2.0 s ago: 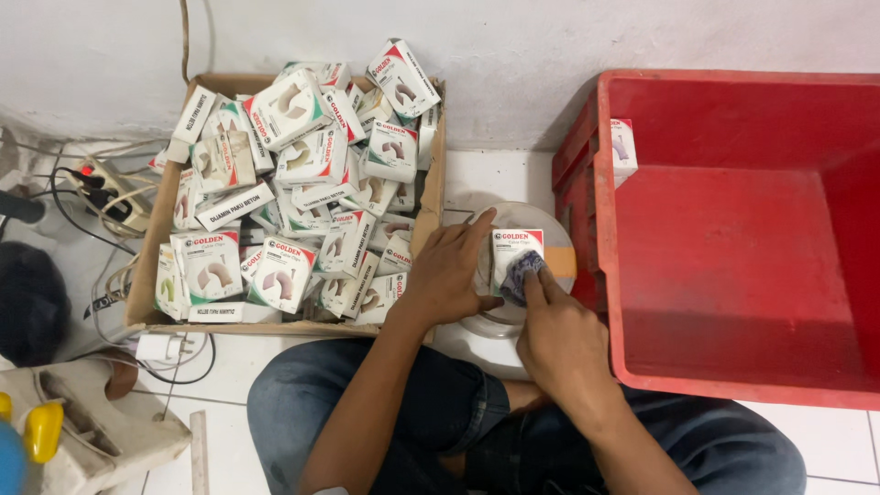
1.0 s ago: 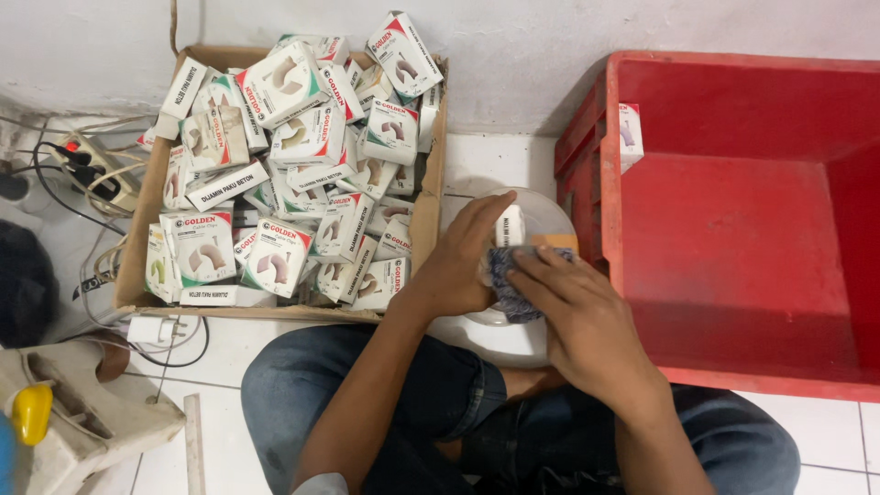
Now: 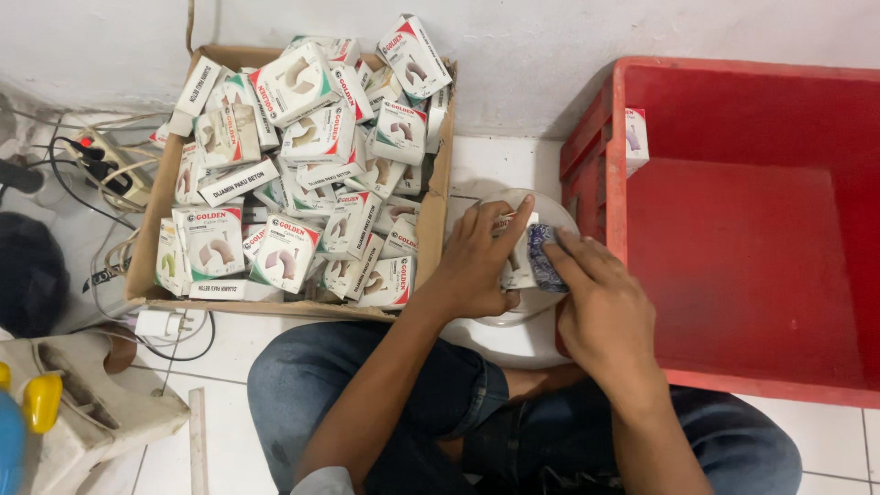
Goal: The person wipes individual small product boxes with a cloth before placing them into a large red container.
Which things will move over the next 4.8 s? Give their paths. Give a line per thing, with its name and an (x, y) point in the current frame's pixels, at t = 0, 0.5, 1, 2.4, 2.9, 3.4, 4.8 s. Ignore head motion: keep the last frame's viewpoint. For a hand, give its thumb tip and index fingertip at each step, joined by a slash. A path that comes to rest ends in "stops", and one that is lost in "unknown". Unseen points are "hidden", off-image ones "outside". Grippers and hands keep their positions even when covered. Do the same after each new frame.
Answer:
blue patterned cloth: (545, 257) (523, 254) (527, 255) (530, 238) (531, 240) (531, 240) (535, 261)
small white Golden cable clip box: (517, 253) (525, 233) (529, 230) hidden hidden hidden (508, 227)
left hand: (509, 298)/(531, 202) (510, 294)/(520, 199) (506, 295)/(519, 208) (511, 294)/(512, 203) (509, 293)/(513, 203) (507, 290)/(513, 202) (506, 262)/(490, 186)
right hand: (577, 292)/(544, 249) (545, 289)/(516, 251) (539, 286)/(516, 252) (534, 264)/(511, 238) (540, 271)/(515, 242) (535, 271)/(514, 239) (563, 295)/(536, 257)

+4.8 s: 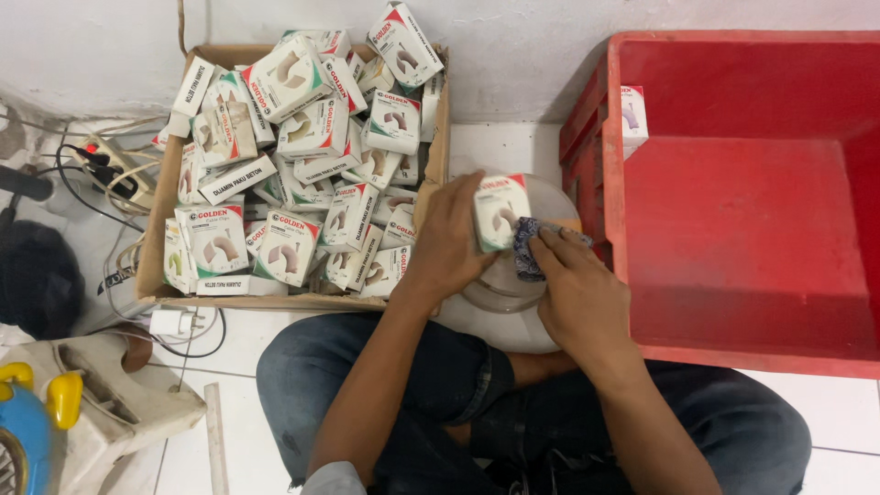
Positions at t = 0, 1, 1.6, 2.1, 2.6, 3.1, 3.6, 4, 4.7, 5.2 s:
blue patterned cloth: (533, 247) (543, 274) stops
small white Golden cable clip box: (502, 213) (667, 150) (641, 107) (639, 102) (639, 100) (646, 97) (651, 107) (638, 98) stops
small white Golden cable clip box: (393, 121) (393, 121) (393, 121) (393, 121) (393, 121) (393, 121) (393, 121) (393, 121) (405, 126) (447, 138)
left hand: (501, 248)/(483, 172) (660, 204)/(662, 120) (626, 124)/(628, 112) (632, 113)/(626, 111) (661, 135)/(635, 123) (652, 121)/(639, 118) (667, 106)/(656, 91) (438, 126)/(440, 94) (380, 161)/(392, 81) (431, 184)/(435, 77)
right hand: (559, 279)/(532, 243) (704, 183)/(706, 173) (657, 130)/(653, 128) (655, 134)/(651, 125) (680, 107)/(643, 97) (702, 83)/(643, 97) (723, 89)/(735, 75) (599, 126)/(592, 104) (392, 155)/(397, 114) (444, 181)/(448, 119)

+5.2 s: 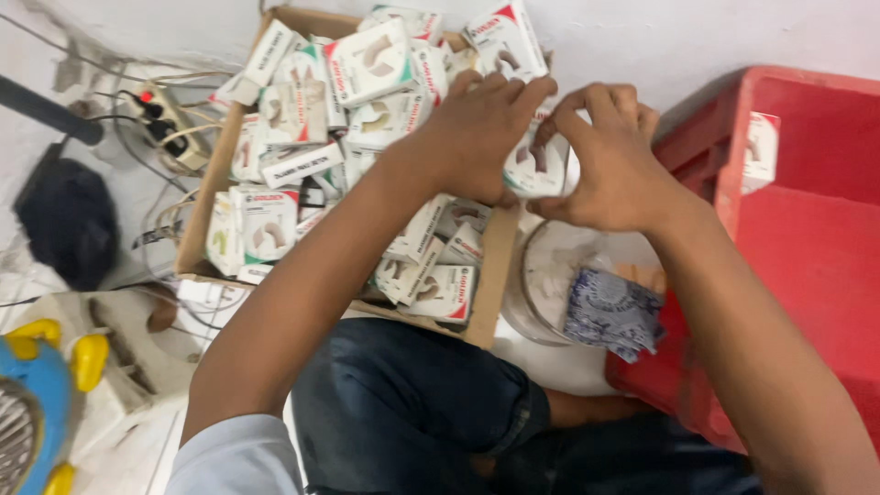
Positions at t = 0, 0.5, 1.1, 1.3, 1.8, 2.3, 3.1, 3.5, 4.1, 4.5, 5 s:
blue patterned cloth: (613, 312) (599, 311) (621, 287) (609, 293) (601, 299) (599, 290) (600, 296) (601, 293) (600, 265) (647, 265) (649, 283)
small white Golden cable clip box: (538, 158) (587, 230) (615, 266) (614, 265) (615, 263) (614, 263) (617, 268) (616, 268) (613, 267) (607, 278) (609, 280)
left hand: (514, 210)/(549, 92) (565, 277)/(599, 189) (594, 318)/(625, 222) (583, 304)/(622, 216) (586, 296)/(615, 211) (584, 295)/(610, 212) (576, 287)/(617, 214) (577, 300)/(612, 214) (585, 316)/(611, 220) (594, 327)/(615, 234) (594, 329)/(614, 237)
right hand: (532, 212)/(552, 142) (613, 358)/(610, 300) (658, 316)/(637, 283) (636, 329)/(612, 295) (622, 333)/(598, 293) (614, 327)/(594, 280) (622, 340)/(594, 292) (622, 340)/(602, 288) (629, 313)/(627, 258) (657, 307)/(691, 252) (652, 317)/(710, 259)

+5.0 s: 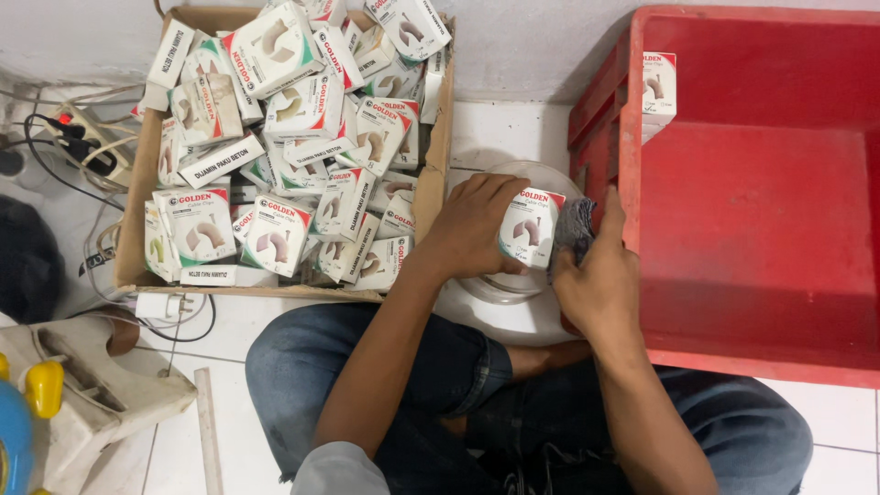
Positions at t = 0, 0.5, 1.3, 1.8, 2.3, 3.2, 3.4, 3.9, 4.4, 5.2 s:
blue patterned cloth: (576, 226) (577, 220) (567, 271) (528, 232) (530, 221) (552, 217) (563, 230) (538, 254) stops
small white Golden cable clip box: (531, 227) (530, 227) (529, 227) (540, 207) (539, 204) (530, 214) (533, 219) (538, 220) stops
left hand: (521, 274)/(527, 185) (523, 276)/(529, 185) (523, 277)/(530, 187) (520, 264)/(527, 179) (518, 268)/(523, 169) (537, 276)/(526, 147) (540, 279)/(530, 162) (520, 267)/(534, 169) (519, 251)/(519, 162) (515, 257)/(521, 167)
right hand: (566, 253)/(611, 191) (570, 244)/(620, 175) (579, 293)/(562, 211) (539, 257)/(519, 219) (543, 255)/(524, 210) (576, 247)/(533, 212) (596, 264)/(549, 225) (557, 288)/(523, 254) (548, 282)/(521, 253) (555, 288)/(527, 254)

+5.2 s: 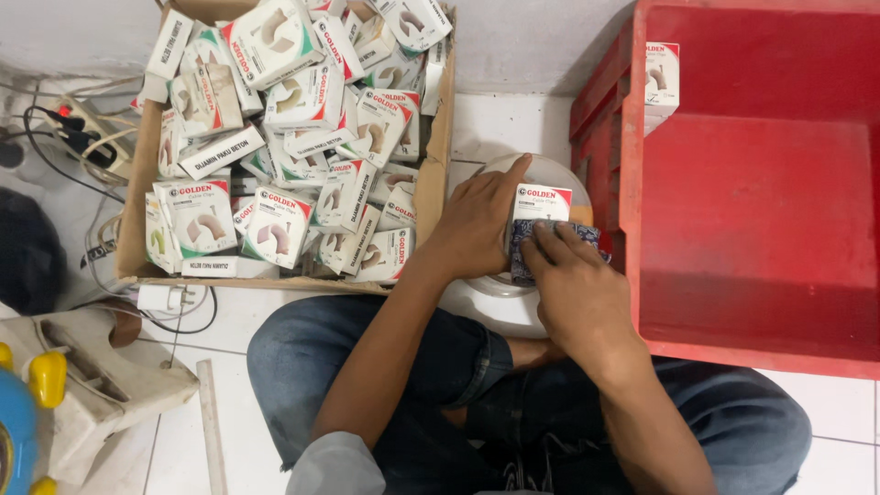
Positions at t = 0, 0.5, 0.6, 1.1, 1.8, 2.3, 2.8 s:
blue patterned cloth: (542, 246) (542, 243) (542, 218) (544, 205) (538, 243) (564, 260) (564, 260)
small white Golden cable clip box: (542, 214) (540, 213) (542, 195) (524, 236) (492, 172) (594, 178) (709, 79)
left hand: (516, 249)/(523, 157) (513, 250)/(519, 160) (522, 266)/(523, 160) (517, 262)/(522, 161) (507, 214)/(462, 130) (594, 240)/(561, 133) (684, 126)/(692, 53)
right hand: (555, 280)/(528, 246) (557, 277)/(527, 244) (548, 249)/(526, 211) (551, 246)/(533, 200) (572, 267)/(534, 236) (649, 219)/(652, 186) (737, 104)/(737, 88)

